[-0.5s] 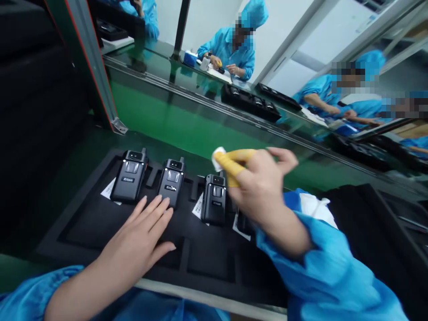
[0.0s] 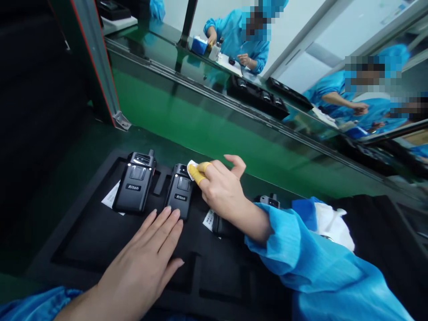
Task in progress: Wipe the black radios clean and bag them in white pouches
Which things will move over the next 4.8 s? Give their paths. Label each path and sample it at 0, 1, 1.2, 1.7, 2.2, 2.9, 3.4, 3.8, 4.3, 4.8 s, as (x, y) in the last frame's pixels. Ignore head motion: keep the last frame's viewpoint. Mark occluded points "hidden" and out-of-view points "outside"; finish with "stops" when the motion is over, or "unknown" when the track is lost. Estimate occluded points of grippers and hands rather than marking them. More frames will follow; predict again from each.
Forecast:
small white cleaning wipe: (191, 168) (208, 160) (211, 158) (192, 165) (192, 166) (183, 197) (196, 198) (203, 172) (136, 156) (146, 154)

